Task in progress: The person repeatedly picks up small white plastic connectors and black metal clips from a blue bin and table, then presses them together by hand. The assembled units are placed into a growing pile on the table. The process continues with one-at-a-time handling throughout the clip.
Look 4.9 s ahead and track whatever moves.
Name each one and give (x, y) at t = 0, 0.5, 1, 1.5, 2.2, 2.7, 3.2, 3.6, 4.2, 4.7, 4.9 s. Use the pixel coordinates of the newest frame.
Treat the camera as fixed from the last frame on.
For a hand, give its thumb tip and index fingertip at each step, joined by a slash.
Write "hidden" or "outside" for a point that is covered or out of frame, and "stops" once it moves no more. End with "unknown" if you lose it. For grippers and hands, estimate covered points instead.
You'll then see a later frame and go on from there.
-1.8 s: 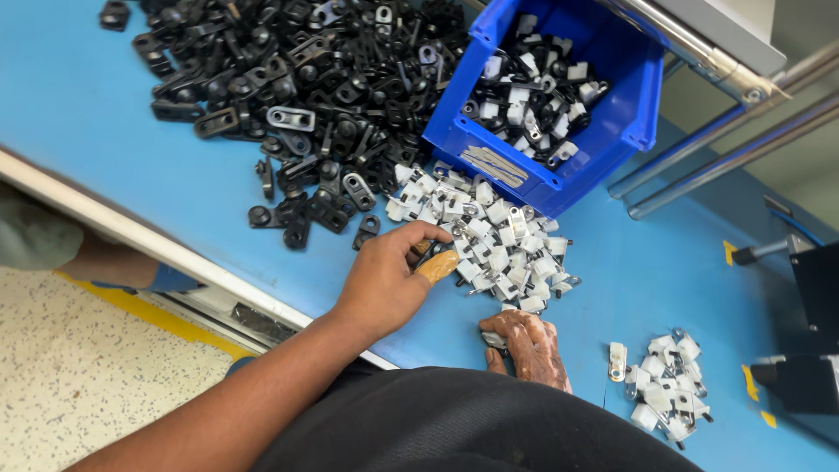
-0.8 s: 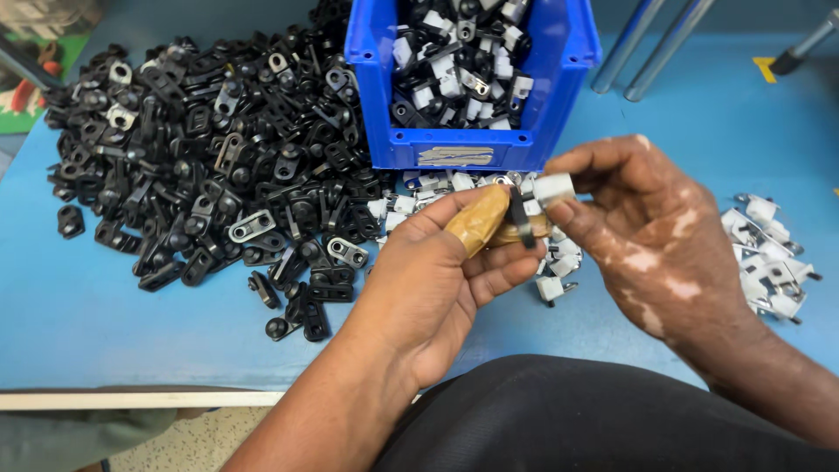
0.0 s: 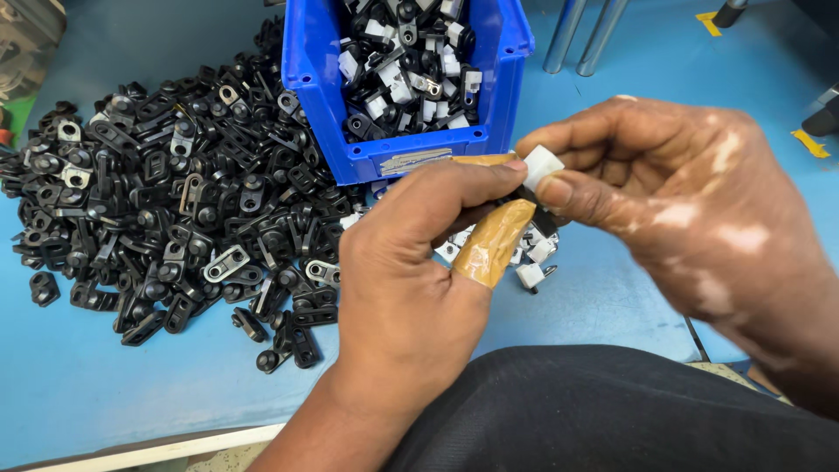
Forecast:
white plastic connector with metal tab: (540, 168) (576, 154) (643, 131) (672, 144) (678, 113) (693, 132) (644, 144) (609, 157) (607, 159) hidden hidden
black oblong clip: (527, 205) (536, 209) (586, 147) (603, 130) (628, 104) (613, 105) (599, 105) (615, 98) (598, 114) hidden hidden
left hand: (506, 220)/(514, 172) (524, 174)/(525, 143) (553, 119)/(537, 88) (569, 151)/(553, 93) (568, 134)/(559, 82) (595, 113)/(578, 65) (573, 117)/(561, 68) (557, 135)/(555, 80) (541, 194)/(538, 101) (336, 287)/(348, 254) (341, 287)/(351, 258)
right hand: (542, 190)/(533, 154) (553, 200)/(583, 132) (617, 172)/(681, 100) (593, 173)/(651, 121) (631, 146)/(692, 77) (626, 133)/(658, 111) (598, 155)/(628, 113) (578, 203)/(632, 129) (558, 206)/(608, 130) (549, 175)/(549, 127) (512, 305)/(497, 258)

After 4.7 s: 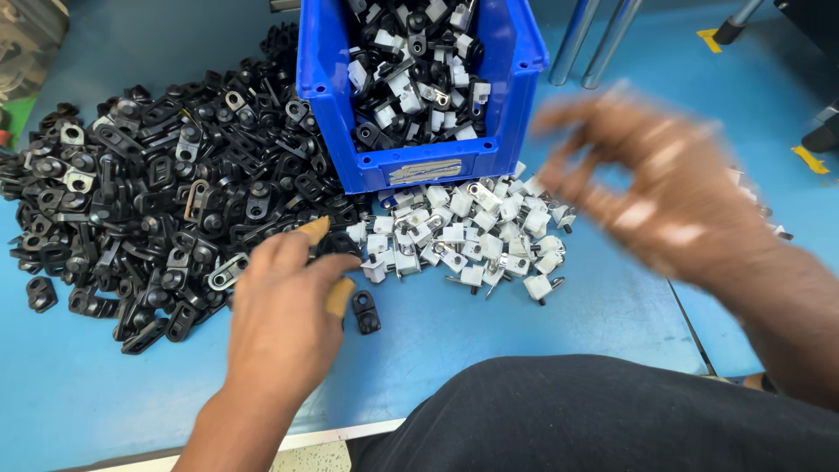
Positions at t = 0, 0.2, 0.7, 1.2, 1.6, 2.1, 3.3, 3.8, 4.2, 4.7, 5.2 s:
white plastic connector with metal tab: hidden hidden hidden (489, 226) (506, 218) (538, 174) (522, 145) (567, 133) (595, 122) (643, 91) (547, 160)
black oblong clip: hidden hidden (367, 244) (476, 273) (483, 257) (482, 222) (492, 200) (537, 133) (551, 126) (570, 82) (556, 104)
left hand: (335, 296)/(347, 263) (339, 296)/(349, 268) (337, 236)/(357, 224) (459, 270)/(478, 224) (471, 262)/(490, 205) (455, 209)/(476, 189) (475, 173)/(472, 138) (505, 142)/(480, 120) (520, 134)/(499, 101) (526, 146)/(522, 72) (519, 116)/(499, 76)
right hand: (543, 184)/(542, 139) (508, 311)/(492, 265) (495, 303)/(490, 287) (506, 222)/(504, 228) (513, 223)/(520, 221) (532, 194)/(533, 167) (522, 179)/(537, 110) (551, 164)/(603, 109) (560, 160)/(588, 101) (596, 117)/(625, 77) (525, 179)/(548, 121)

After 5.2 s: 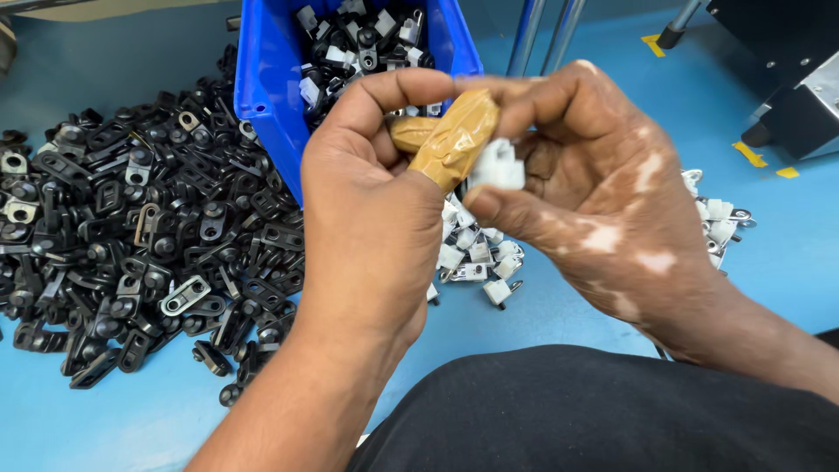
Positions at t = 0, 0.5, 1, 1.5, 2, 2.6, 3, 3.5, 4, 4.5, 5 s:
black oblong clip: (504, 109) (491, 131) (502, 121) hidden hidden hidden hidden hidden hidden hidden hidden
white plastic connector with metal tab: hidden hidden hidden hidden hidden (459, 167) (468, 157) (485, 145) (523, 113) (543, 127) (521, 124)
black oblong clip: hidden hidden hidden (273, 309) (317, 282) (429, 205) (477, 210) (460, 210) (474, 140) (482, 123) (469, 100)
left hand: (473, 121)/(453, 80) (474, 111)/(467, 75) (453, 194)/(449, 133) (306, 309)/(284, 280) (340, 291)/(323, 284) (385, 185)/(430, 207) (441, 176)/(444, 162) (445, 184)/(436, 140) (428, 131)/(433, 112) (451, 141)/(427, 93) (430, 143)/(418, 65)
right hand: (474, 187)/(498, 126) (472, 210)/(533, 115) (467, 214)/(513, 128) (456, 184)/(447, 165) (443, 324)/(446, 304) (467, 189)/(465, 152) (473, 181)/(456, 149) (472, 194)/(498, 122) (504, 157)/(543, 88) (468, 149)/(492, 125) (472, 145)/(489, 85)

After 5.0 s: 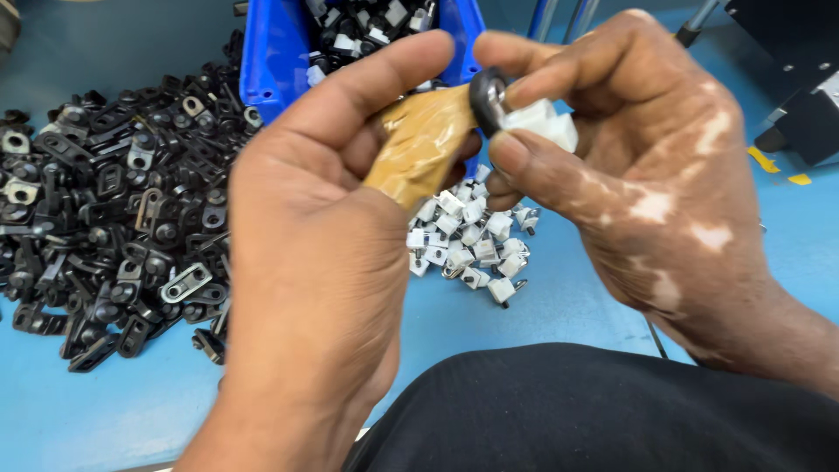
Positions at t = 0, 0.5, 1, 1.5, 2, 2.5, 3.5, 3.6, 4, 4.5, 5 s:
white plastic connector with metal tab: (540, 127) (501, 169) (460, 259) hidden hidden hidden hidden hidden hidden hidden hidden
white plastic connector with metal tab: hidden hidden hidden hidden (339, 278) (484, 221) (494, 214) (504, 209) (486, 194) (487, 194) (472, 128)
black oblong clip: hidden hidden hidden hidden hidden hidden (403, 225) (410, 222) (481, 221) (475, 217) (442, 118)
left hand: (445, 143)/(435, 64) (462, 156)/(464, 67) (367, 278)/(338, 244) (328, 313)/(255, 269) (300, 314)/(263, 261) (320, 256)/(307, 224) (432, 237)/(411, 214) (417, 237)/(405, 205) (428, 249)/(459, 206) (436, 198)/(467, 195) (438, 172)/(420, 99)
right hand: (490, 147)/(508, 86) (474, 221)/(540, 136) (458, 234)/(461, 191) (409, 301)/(403, 259) (354, 299)/(340, 265) (494, 203)/(462, 204) (495, 225)/(492, 201) (498, 230)/(496, 203) (495, 218)/(492, 185) (503, 212)/(483, 177) (493, 182)/(491, 112)

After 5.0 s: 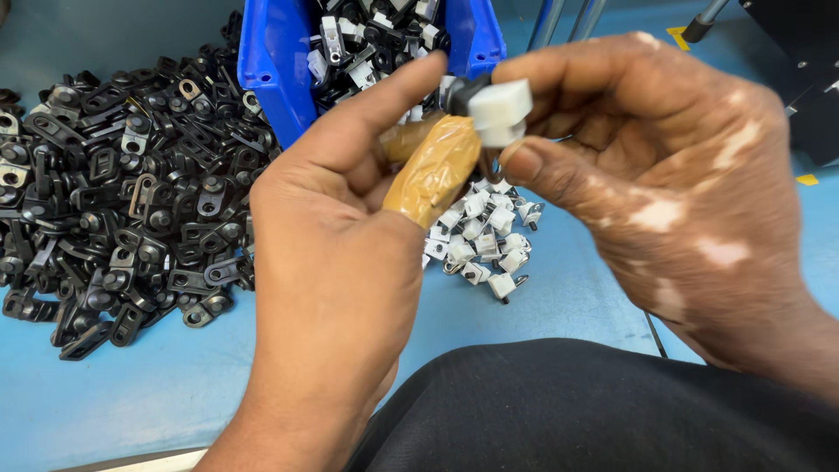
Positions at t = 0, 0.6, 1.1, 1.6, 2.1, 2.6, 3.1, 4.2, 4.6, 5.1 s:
white plastic connector with metal tab: (499, 110) (543, 114) (578, 97) (614, 122) (562, 128) (536, 178) (511, 208) hidden hidden hidden
black oblong clip: (467, 100) (503, 108) (533, 114) (522, 100) (511, 84) (545, 109) hidden hidden hidden hidden
white plastic connector with metal tab: hidden hidden hidden hidden hidden hidden hidden (430, 219) (464, 211) (494, 176)
black oblong clip: hidden hidden hidden hidden hidden hidden hidden (417, 245) (443, 223) (450, 186)
left hand: (461, 158)/(441, 79) (488, 146)/(474, 93) (479, 129)/(465, 100) (516, 102)/(495, 62) (488, 99)/(469, 47) (499, 137)/(495, 94) (459, 231)/(465, 183) (388, 267)/(401, 215) (413, 253)/(433, 191) (426, 191)/(461, 197)
right hand: (522, 169)/(520, 93) (512, 167)/(573, 75) (554, 149)/(617, 78) (534, 133)/(559, 104) (523, 141)/(549, 95) (494, 229)/(558, 122) (463, 266)/(482, 201) (443, 228)/(427, 205) (450, 230)/(456, 206) (507, 202)/(502, 166)

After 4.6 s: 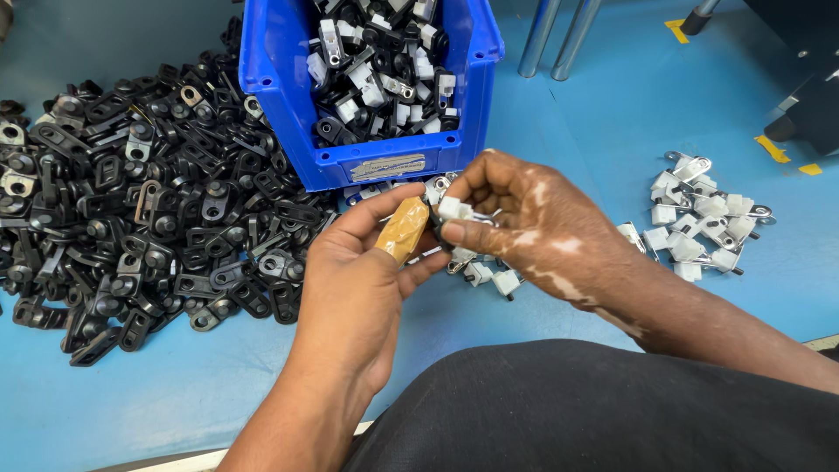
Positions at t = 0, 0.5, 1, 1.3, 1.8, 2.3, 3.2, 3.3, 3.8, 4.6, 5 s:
white plastic connector with metal tab: (455, 211) (481, 175) (492, 177) (487, 136) (502, 113) (534, 97) (574, 118) (560, 128) (569, 110) (565, 126) (541, 163)
black oblong clip: (435, 223) (440, 186) (458, 182) (465, 158) (476, 178) (492, 120) (534, 110) (539, 109) (522, 124) hidden hidden
left hand: (406, 254)/(424, 191) (416, 192)/(452, 197) (429, 175)/(464, 186) (466, 183)/(463, 124) (452, 144)/(457, 113) (453, 142)/(451, 76) (502, 143)/(485, 73) (491, 130)/(484, 81) (475, 120)/(478, 85) (485, 133)/(458, 88) (487, 142)/(464, 73)
right hand: (441, 230)/(448, 206) (494, 201)/(488, 165) (500, 200)/(486, 154) (489, 166)/(481, 142) (495, 169)/(533, 84) (517, 142)/(568, 64) (527, 164)/(602, 72) (519, 165)/(590, 90) (539, 156)/(601, 92) (524, 144)/(539, 104) (520, 181)/(545, 131)

